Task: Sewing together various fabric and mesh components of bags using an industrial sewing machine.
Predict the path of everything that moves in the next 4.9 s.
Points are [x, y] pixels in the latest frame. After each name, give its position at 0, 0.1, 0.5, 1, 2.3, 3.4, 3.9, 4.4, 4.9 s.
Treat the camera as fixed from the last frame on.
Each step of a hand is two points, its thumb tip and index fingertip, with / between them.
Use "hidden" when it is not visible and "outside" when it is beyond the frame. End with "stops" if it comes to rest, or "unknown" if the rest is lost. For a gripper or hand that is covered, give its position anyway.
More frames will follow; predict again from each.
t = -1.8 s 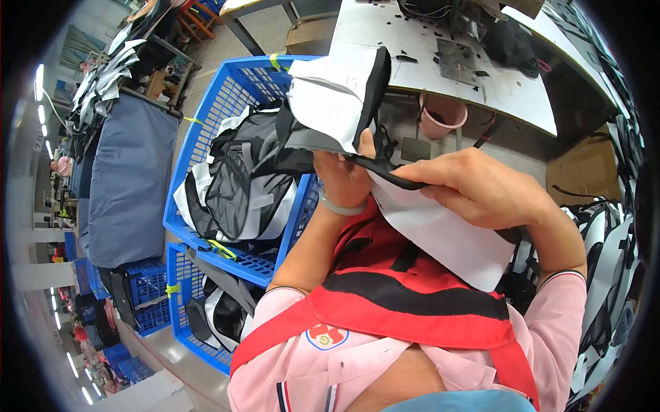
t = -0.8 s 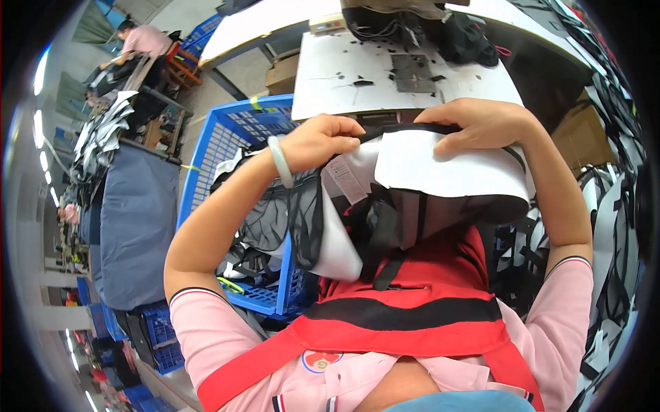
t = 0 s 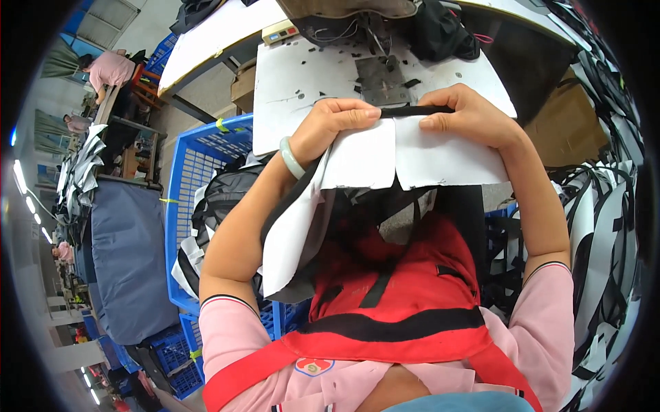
grey bag panel with white edging and black straps: [443, 170] [451, 150] [445, 106] [440, 102] [438, 198] [333, 243] [333, 243] [471, 242] [488, 157]
grey bag panel with white edging and black straps: [315, 206] [322, 193] [331, 164] [331, 160] [323, 215] [362, 200] [384, 198] [420, 207] [441, 145]
grey bag panel with white edging and dark lining: [222, 211] [222, 211] [222, 211] [222, 211] [222, 211] [222, 211] [274, 228] [297, 273] [325, 187]
left hand: [374, 115]/[380, 119] [378, 98]/[382, 105] [370, 71]/[377, 73] [365, 65]/[372, 67] [370, 164]/[376, 166] [406, 230]/[409, 223] [330, 246]/[331, 233] [349, 182]/[354, 169] [377, 78]/[378, 77]
right hand: [422, 130]/[419, 126] [421, 112]/[418, 110] [413, 81]/[412, 84] [408, 74]/[407, 71] [444, 168]/[445, 163] [355, 216]/[355, 209] [370, 242]/[362, 222] [436, 186]/[443, 164] [438, 88]/[452, 95]

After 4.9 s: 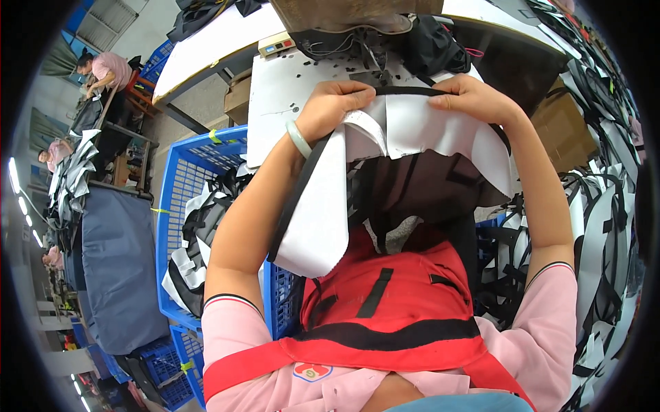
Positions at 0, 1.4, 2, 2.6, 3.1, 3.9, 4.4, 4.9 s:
grey bag panel with white edging and black straps: [480, 170] [455, 214] [576, 236] [600, 231] [610, 246] hidden hidden [616, 257]
grey bag panel with white edging and black straps: [433, 160] [421, 185] [557, 243] [603, 227] [615, 238] hidden hidden [624, 249]
grey bag panel with white edging and dark lining: [320, 201] [314, 222] [319, 232] [310, 229] [312, 236] [321, 249] [340, 220] [338, 214]
left hand: [372, 94]/[373, 93] [342, 157]/[342, 157] [370, 210]/[364, 218] [364, 205]/[361, 213] [368, 207]/[366, 215] [341, 193]/[344, 196] [276, 187]/[284, 207] [328, 233]/[328, 234]
right hand: [430, 104]/[444, 111] [444, 166]/[448, 164] unknown

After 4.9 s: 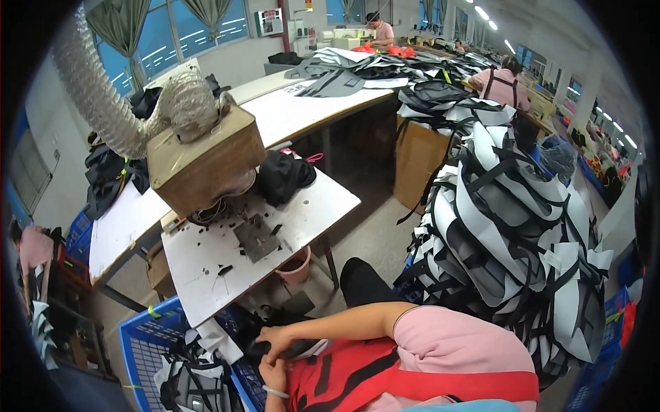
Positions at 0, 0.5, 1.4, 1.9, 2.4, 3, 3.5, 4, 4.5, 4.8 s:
grey bag panel with white edging and dark lining: [278, 340] [278, 332] [278, 326] [315, 321] [339, 310] [320, 289] [305, 270] [300, 257] stops
grey bag panel with white edging and black straps: [214, 350] [214, 350] [221, 344] [236, 358] [271, 362] [256, 338] [251, 314] [246, 300] stops
left hand: [280, 357]/[280, 358] [275, 359]/[275, 354] [267, 359]/[271, 349] [290, 382]/[279, 379] [292, 323]/[289, 322] [272, 291]/[274, 289] [255, 250]/[257, 248] [248, 234]/[247, 232] [245, 230]/[245, 228] [244, 229]/[244, 228]
right hand: [270, 361]/[257, 343] [283, 354]/[260, 344] [287, 353]/[277, 352] [310, 366]/[301, 362] [305, 326]/[298, 311] [288, 279]/[290, 270] [270, 243]/[275, 239] [260, 227]/[266, 227] [257, 224]/[260, 223] [256, 220]/[260, 222]

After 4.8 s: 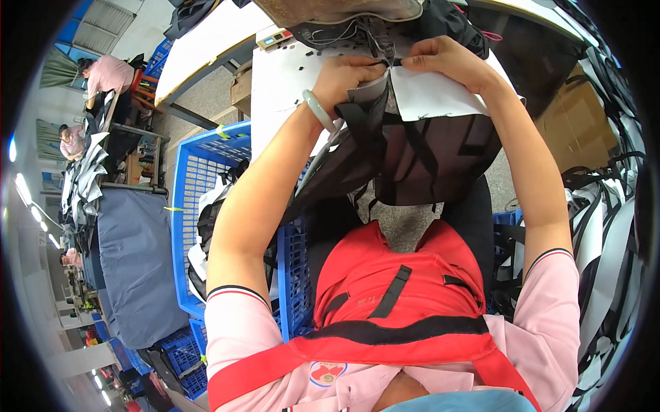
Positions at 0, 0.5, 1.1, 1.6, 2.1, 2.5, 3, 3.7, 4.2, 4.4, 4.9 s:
grey bag panel with white edging and dark lining: [438, 144] [462, 146] [485, 210] [474, 189] [454, 187] [452, 183] [450, 162] [495, 175] [465, 145] [462, 138] [466, 132]
grey bag panel with white edging and black straps: [345, 149] [348, 159] [383, 209] [363, 205] [335, 202] [324, 218] [360, 202] [437, 196] [424, 177] [425, 170] [429, 168]
grey bag panel with clear card pocket: hidden hidden [249, 248] [257, 227] [240, 243] [291, 309] [318, 356] [360, 263] [342, 205] [343, 190] [338, 181]
left hand: [383, 69]/[380, 67] [377, 77]/[379, 73] [309, 224]/[309, 214] [296, 235]/[287, 231] [265, 230]/[265, 227] [351, 289]/[348, 282] [398, 321]/[397, 310] [424, 115]/[425, 115] [389, 90]/[391, 87] [386, 82]/[388, 81] [381, 74]/[383, 72]
right hand: [405, 65]/[407, 70] [452, 52]/[447, 56] [460, 201]/[454, 199] [458, 189]/[453, 177] [468, 246]/[461, 229] [405, 277]/[391, 273] [428, 286]/[425, 279] [479, 158]/[492, 139] [440, 121]/[444, 110] [433, 108]/[435, 100] [431, 102]/[430, 88]

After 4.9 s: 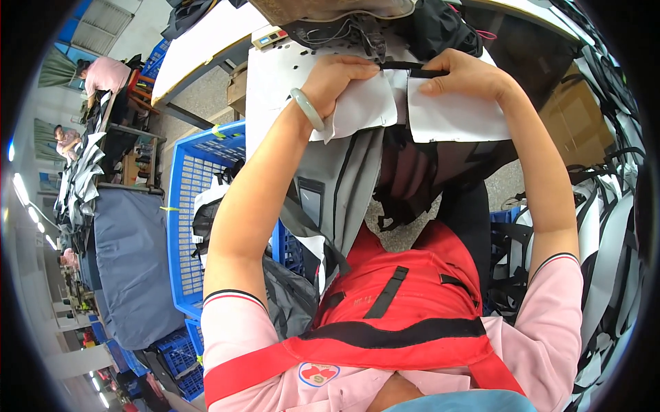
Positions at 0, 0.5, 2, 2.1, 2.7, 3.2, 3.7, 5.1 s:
grey bag panel with white edging and dark lining: [459, 129] [478, 135] [602, 281] [606, 293] [590, 250] [589, 296] [584, 283] [615, 305]
grey bag panel with white edging and black straps: [423, 165] [434, 147] [609, 270] [614, 282] [595, 237] [595, 280] [590, 266] [616, 283]
grey bag panel with clear card pocket: [330, 175] [331, 169] [313, 219] stops
left hand: [373, 71]/[375, 69] [339, 73]/[345, 69] [394, 204]/[390, 198] [394, 203]/[391, 199] [397, 207]/[393, 202] [396, 207]/[392, 203] [396, 207]/[393, 202] [392, 210]/[389, 205]
right hand: [422, 97]/[421, 84] [467, 84]/[463, 83] unknown

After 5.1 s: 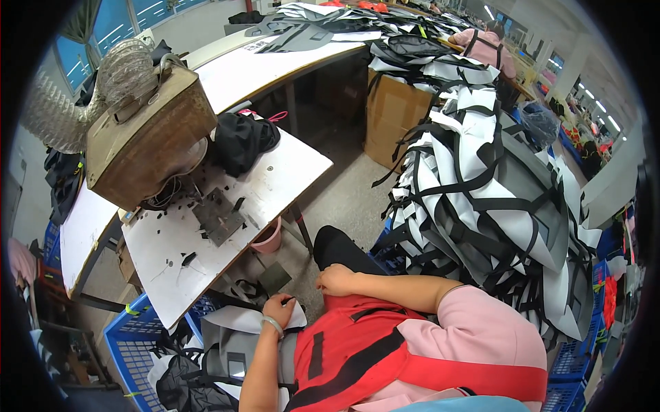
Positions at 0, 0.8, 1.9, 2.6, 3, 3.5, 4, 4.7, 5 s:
grey bag panel with clear card pocket: [239, 342] [239, 341] [266, 318] [337, 293] [363, 282] [321, 256] [304, 252] [294, 247] [295, 247]
grey bag panel with white edging and dark lining: [194, 386] [194, 386] outside [301, 379] [271, 366] [233, 324] [228, 312] stops
left hand: [294, 300]/[290, 299] [301, 297]/[298, 294] [252, 392]/[247, 391] [325, 332]/[318, 332] [292, 316]/[285, 313] [221, 240]/[219, 234] [212, 217]/[211, 217] [206, 209]/[205, 205] [206, 209]/[205, 204]
right hand: [323, 293]/[320, 287] [334, 252]/[332, 246] [310, 261]/[310, 261] [291, 266]/[275, 256] [293, 292]/[286, 278] [252, 224]/[254, 215] [232, 207]/[240, 197] [224, 201]/[233, 186] [225, 197]/[230, 183]

